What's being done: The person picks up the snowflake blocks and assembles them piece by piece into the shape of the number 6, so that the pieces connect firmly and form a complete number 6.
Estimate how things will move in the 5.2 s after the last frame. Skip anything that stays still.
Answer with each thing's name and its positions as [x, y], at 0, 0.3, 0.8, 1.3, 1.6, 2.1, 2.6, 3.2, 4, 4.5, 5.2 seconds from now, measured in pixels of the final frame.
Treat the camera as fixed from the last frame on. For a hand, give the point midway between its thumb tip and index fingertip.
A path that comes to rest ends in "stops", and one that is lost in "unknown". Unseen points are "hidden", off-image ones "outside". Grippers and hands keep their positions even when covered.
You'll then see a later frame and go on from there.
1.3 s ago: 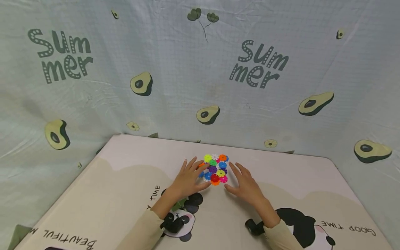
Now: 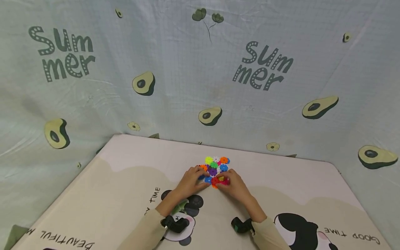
blue snowflake block: [208, 180] [208, 180] [209, 180] [210, 183] [210, 182] [208, 178] [207, 181] [207, 186] [208, 189] stops
red snowflake block: [215, 181] [216, 180] [216, 179] [218, 177] [217, 178] [216, 181] [217, 179] [216, 183] [215, 186] [214, 188] [213, 190]
left hand: [207, 182] [207, 180] [207, 181] [207, 182] [206, 181] [203, 175] [202, 179] [202, 183] [203, 188] stops

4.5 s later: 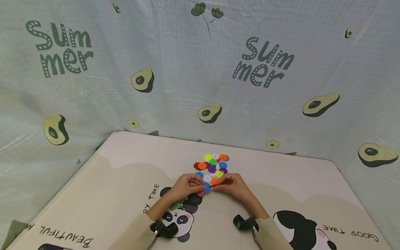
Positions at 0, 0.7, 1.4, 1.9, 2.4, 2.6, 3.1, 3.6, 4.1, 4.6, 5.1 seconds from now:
right hand: [213, 187] [212, 188] [210, 186] [210, 184] [211, 182] [212, 181] [212, 182] [214, 180] [214, 176] stops

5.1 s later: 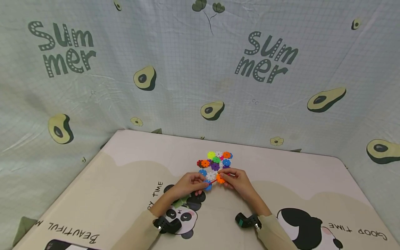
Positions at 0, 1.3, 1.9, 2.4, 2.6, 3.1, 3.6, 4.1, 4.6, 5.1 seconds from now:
right hand: [217, 174] [216, 177] [215, 178] [215, 177] [215, 176] [220, 171] [222, 174] [223, 175] [226, 177] [227, 174]

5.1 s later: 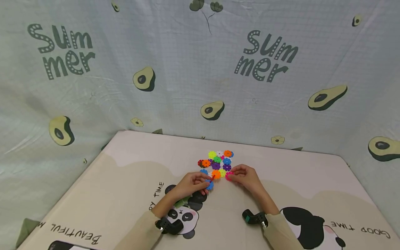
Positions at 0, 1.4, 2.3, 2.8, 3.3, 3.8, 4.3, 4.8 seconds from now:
blue snowflake block: [209, 185] [210, 188] [209, 194] [208, 196] [206, 199] stops
red snowflake block: [212, 180] [213, 183] [211, 187] [210, 189] [209, 192] stops
orange snowflake block: [216, 175] [218, 178] [215, 181] [213, 183] stops
pink snowflake block: [229, 176] [225, 175] [223, 177] [220, 178] [219, 182] [218, 182] [218, 181] [215, 179]
right hand: [228, 174] [224, 176] [221, 178] [219, 180] [218, 183] [216, 183] [215, 181] [218, 177]

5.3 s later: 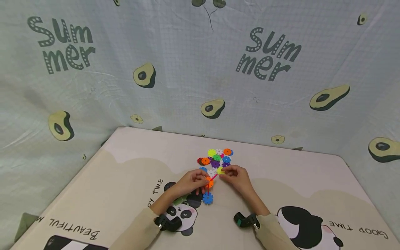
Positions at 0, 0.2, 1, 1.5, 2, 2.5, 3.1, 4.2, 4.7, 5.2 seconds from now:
blue snowflake block: [208, 199] [208, 199] [208, 198] [207, 197] [207, 197] [206, 198] [206, 199] [204, 206] [205, 212] [204, 214]
red snowflake block: [209, 191] [209, 191] [208, 191] [208, 190] [208, 190] [208, 191] [207, 192] [204, 198] [204, 204] [203, 205]
orange snowflake block: [209, 183] [209, 183] [209, 183] [209, 182] [209, 182] [210, 183] [209, 185] [204, 190] [203, 195] [202, 196]
pink snowflake block: [214, 176] [214, 177] [214, 177] [214, 177] [214, 177] [214, 177] [214, 180] [209, 185] [208, 189] [207, 190]
pale yellow snowflake block: [221, 170] [221, 170] [221, 172] [222, 171] [221, 172] [220, 174] [219, 177] [213, 180] [213, 184] [211, 184]
right hand: [219, 173] [219, 172] [220, 171] [221, 169] [219, 169] [218, 170] [217, 173] [212, 176] [210, 178] [212, 175]

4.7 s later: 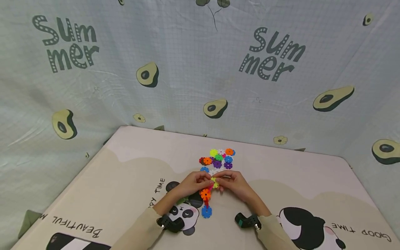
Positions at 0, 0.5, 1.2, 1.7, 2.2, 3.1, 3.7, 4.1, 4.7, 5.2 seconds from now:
right hand: [213, 178] [214, 174] [210, 174] [214, 175] [214, 176] [218, 174] [217, 176] [215, 178] [214, 178] [218, 172]

